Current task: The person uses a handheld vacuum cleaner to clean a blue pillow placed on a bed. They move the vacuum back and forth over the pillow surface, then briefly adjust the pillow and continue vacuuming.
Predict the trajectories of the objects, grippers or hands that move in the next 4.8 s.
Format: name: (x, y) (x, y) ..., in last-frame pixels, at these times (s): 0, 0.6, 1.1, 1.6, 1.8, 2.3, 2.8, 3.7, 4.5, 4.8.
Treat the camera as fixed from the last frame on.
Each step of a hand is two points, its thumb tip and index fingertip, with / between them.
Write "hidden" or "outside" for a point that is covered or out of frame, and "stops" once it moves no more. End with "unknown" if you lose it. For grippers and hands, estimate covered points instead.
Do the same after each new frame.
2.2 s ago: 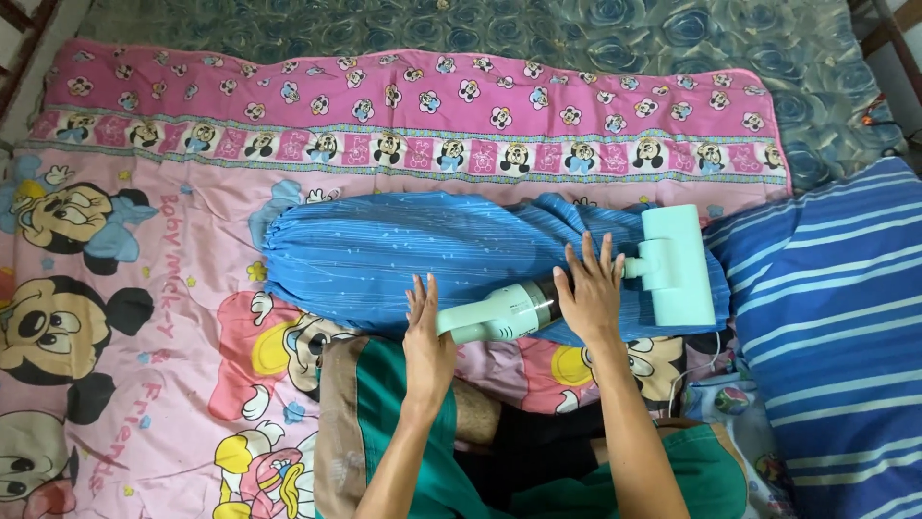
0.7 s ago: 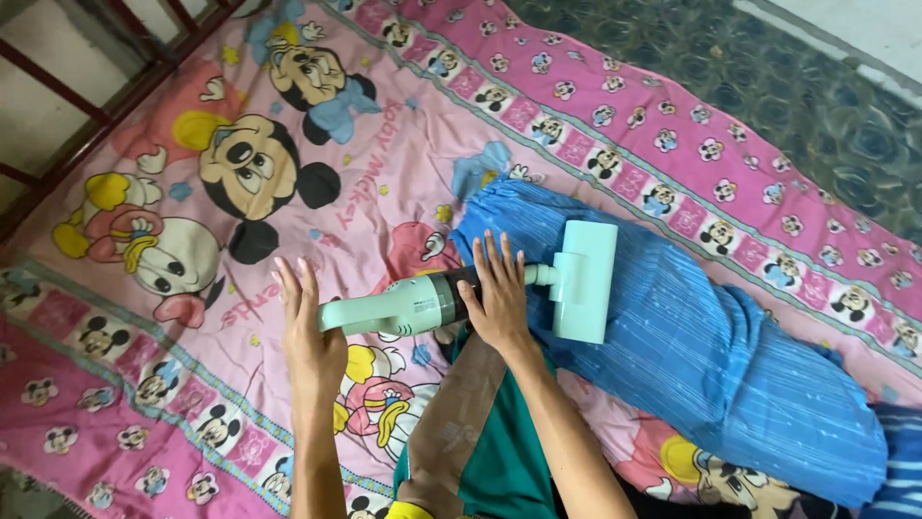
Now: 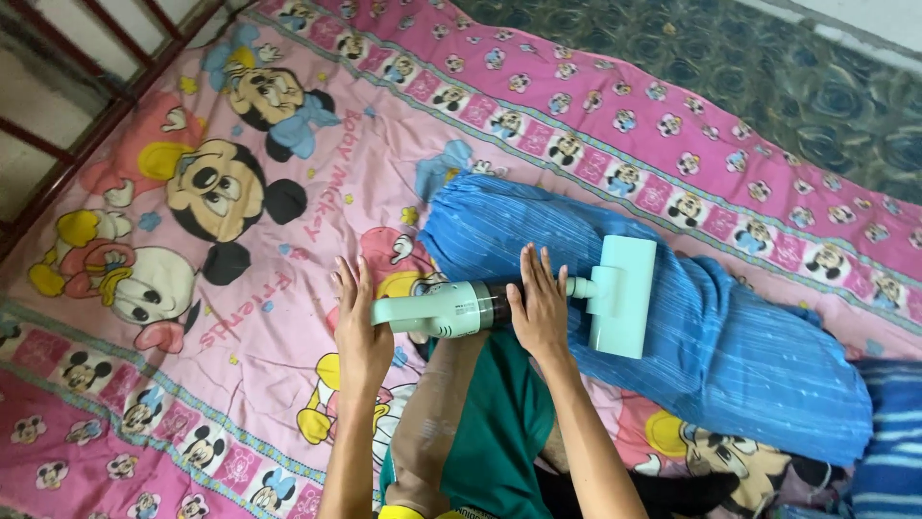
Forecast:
mint green handheld vacuum cleaner: (490, 304) (624, 344) (694, 370) (635, 352) (594, 333) (497, 302) (386, 289) (526, 306) (691, 369) (684, 369)
left hand: (381, 319)/(366, 257) (512, 336)/(525, 274) (578, 353)/(605, 294) (528, 341)/(543, 275) (488, 318)/(494, 258) (388, 304)/(371, 245) (262, 311)/(215, 268) (418, 316)/(408, 252) (578, 354)/(605, 294) (573, 351)/(596, 290)
right hand: (507, 285)/(522, 249) (641, 322)/(665, 294) (707, 349)/(740, 324) (645, 327)/(670, 301) (605, 310)/(629, 283) (513, 277)/(531, 246) (394, 270)/(407, 225) (540, 286)/(555, 256) (707, 347)/(729, 328) (696, 344)/(726, 325)

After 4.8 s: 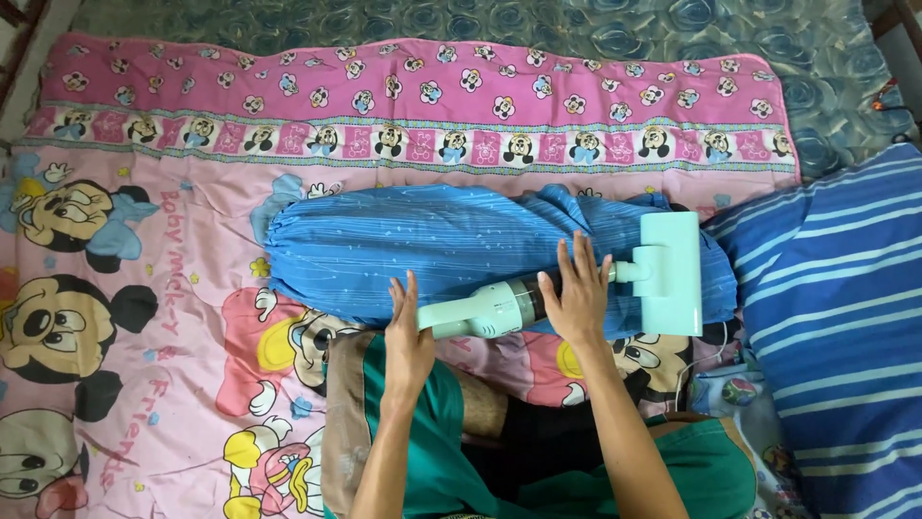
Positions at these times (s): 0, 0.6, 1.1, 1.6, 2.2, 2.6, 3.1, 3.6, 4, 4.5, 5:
mint green handheld vacuum cleaner: (529, 301) (407, 311) (284, 343) (274, 349) (401, 311) (503, 306) (535, 307) (449, 306) (364, 313) (256, 344) (281, 339)
left hand: (422, 333)/(409, 269) (303, 355)/(273, 297) (175, 427)/(121, 382) (169, 444)/(114, 403) (297, 372)/(268, 311) (393, 350)/(384, 289) (425, 339)/(423, 279) (337, 350)/(326, 289) (255, 373)/(226, 312) (150, 435)/(80, 389) (166, 421)/(96, 380)
right hand: (539, 273)/(559, 243) (422, 277)/(431, 246) (294, 304)/(293, 270) (287, 310)/(288, 276) (416, 275)/(426, 243) (518, 268)/(528, 241) (549, 270)/(564, 244) (463, 270)/(470, 243) (380, 274)/(388, 247) (267, 305)/(270, 272) (302, 311)/(297, 273)

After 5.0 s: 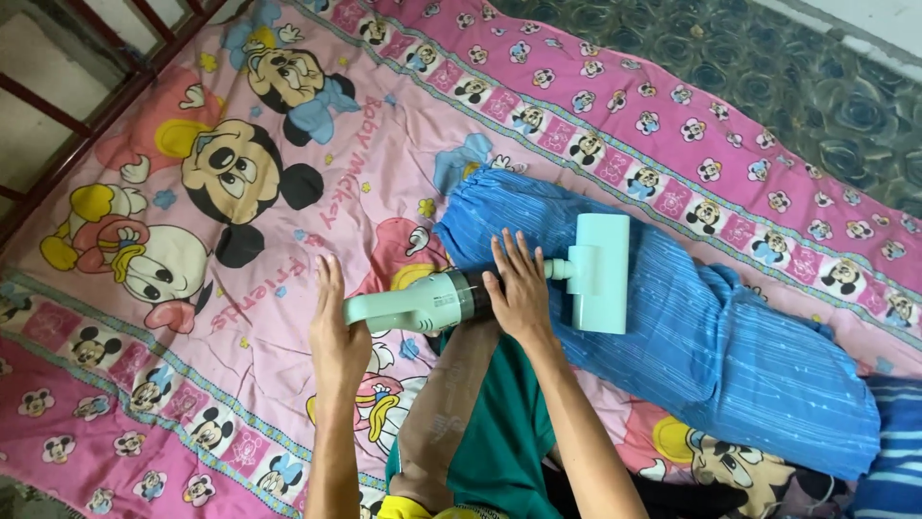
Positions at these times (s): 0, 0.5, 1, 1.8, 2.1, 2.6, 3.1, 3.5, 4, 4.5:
mint green handheld vacuum cleaner: (468, 294) (571, 315) (671, 359) (654, 349) (597, 325) (493, 295) (433, 288) (480, 290) (587, 322) (680, 365)
left hand: (354, 317)/(332, 256) (461, 319)/(467, 250) (567, 348)/(587, 283) (553, 329)/(571, 269) (493, 312)/(505, 246) (378, 304)/(365, 239) (312, 307)/(284, 253) (361, 301)/(345, 240) (476, 312)/(485, 246) (572, 341)/(592, 282)
right hand: (481, 274)/(491, 238) (587, 295)/(596, 267) (685, 334)/(694, 313) (671, 322)/(678, 305) (612, 300)/(623, 282) (504, 268)/(516, 242) (447, 268)/(453, 239) (497, 266)/(501, 243) (603, 300)/(610, 276) (696, 341)/(705, 321)

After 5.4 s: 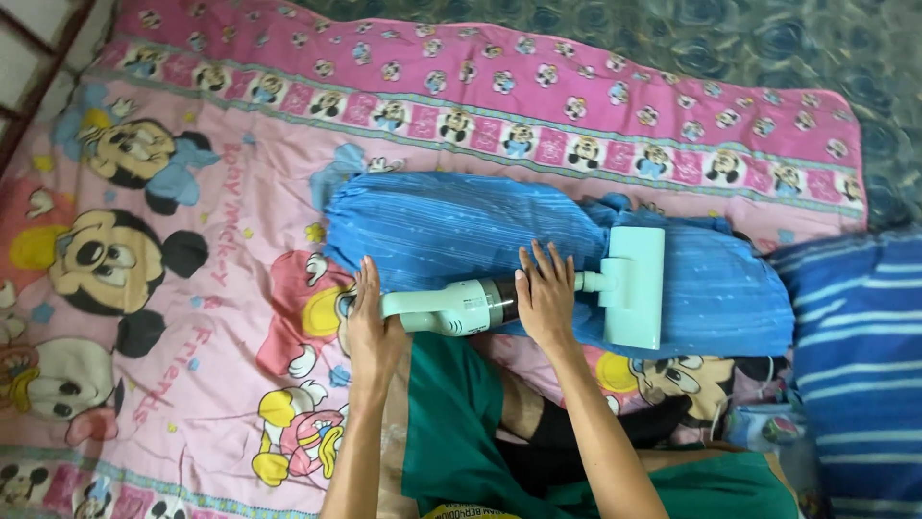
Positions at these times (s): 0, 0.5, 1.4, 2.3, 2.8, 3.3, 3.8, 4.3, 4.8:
mint green handheld vacuum cleaner: (500, 300) (385, 301) (360, 306) (526, 313) (561, 343) (576, 353) (585, 334) stops
left hand: (388, 318)/(369, 256) (267, 344)/(227, 289) (241, 347)/(193, 309) (415, 326)/(411, 262) (460, 315)/(463, 264) (482, 306)/(489, 268) (507, 235)/(492, 196) (509, 204)/(490, 183) (518, 190)/(483, 186)
right hand: (517, 271)/(520, 251) (407, 269)/(407, 244) (381, 277)/(382, 246) (543, 289)/(553, 266) (582, 321)/(598, 299) (603, 314)/(625, 291) (634, 246)/(656, 227) (629, 211)/(648, 219) (625, 213)/(644, 222)

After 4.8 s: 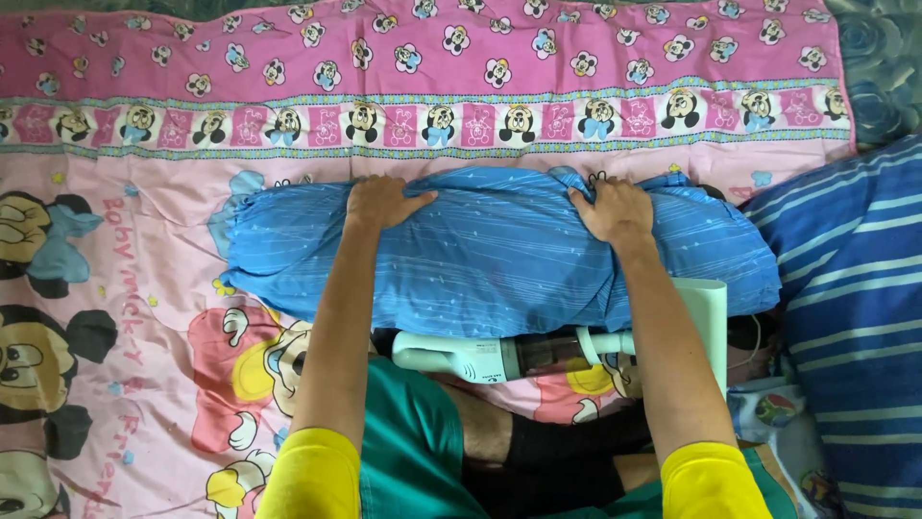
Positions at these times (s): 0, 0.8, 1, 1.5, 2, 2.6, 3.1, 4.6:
long blue bolster pillow: (501, 252) (489, 251) (497, 208) (491, 225) (491, 244) (495, 252) (494, 247) (494, 211)
left hand: (436, 195)/(402, 192) (390, 207)/(372, 215) (384, 211)/(360, 204) (397, 224)/(374, 209) (408, 241)/(392, 240) (419, 245)/(407, 213) (417, 210)/(398, 204) (410, 211)/(381, 177)
right hand: (570, 193)/(597, 196) (595, 193)/(619, 207) (624, 178)/(647, 196) (614, 217)/(630, 229) (636, 214)/(652, 204) (619, 229)/(628, 208) (598, 205)/(624, 206) (621, 159)/(629, 180)

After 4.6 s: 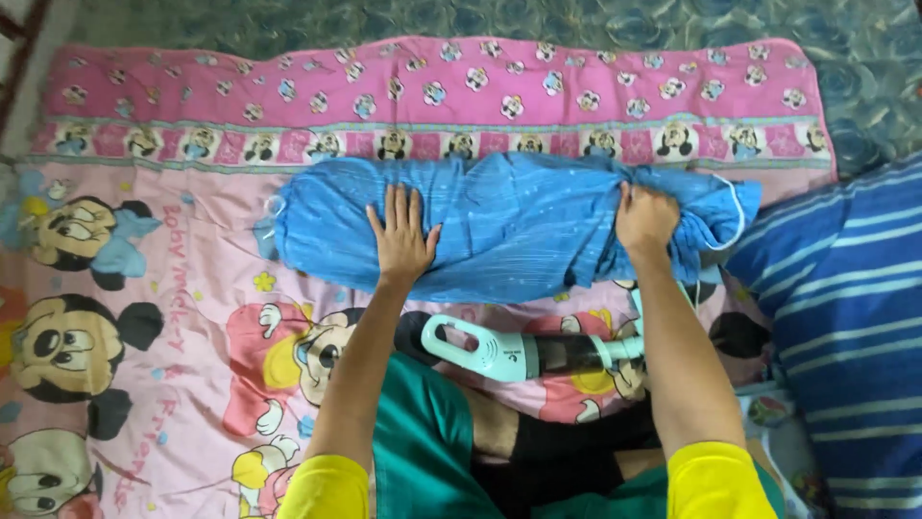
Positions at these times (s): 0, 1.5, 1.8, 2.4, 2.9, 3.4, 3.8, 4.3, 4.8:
mint green handheld vacuum cleaner: (555, 353) (556, 392) (558, 390) (573, 396) (570, 352) (551, 315) (542, 342) (540, 352) (533, 334)
left hand: (438, 221)/(415, 192) (461, 353)/(463, 330) (463, 354)/(449, 344) (462, 348)/(456, 333) (439, 306)/(438, 293) (424, 286)/(434, 272) (435, 296)/(440, 283) (435, 338)/(437, 310) (421, 316)/(377, 267)
right hand: (625, 183)/(633, 201) (568, 355)/(582, 341) (570, 345)/(581, 339) (599, 347)/(603, 347) (595, 293)/(600, 300) (571, 248)/(560, 256) (517, 294)/(512, 247) (531, 305)/(526, 270) (524, 298)/(525, 265)

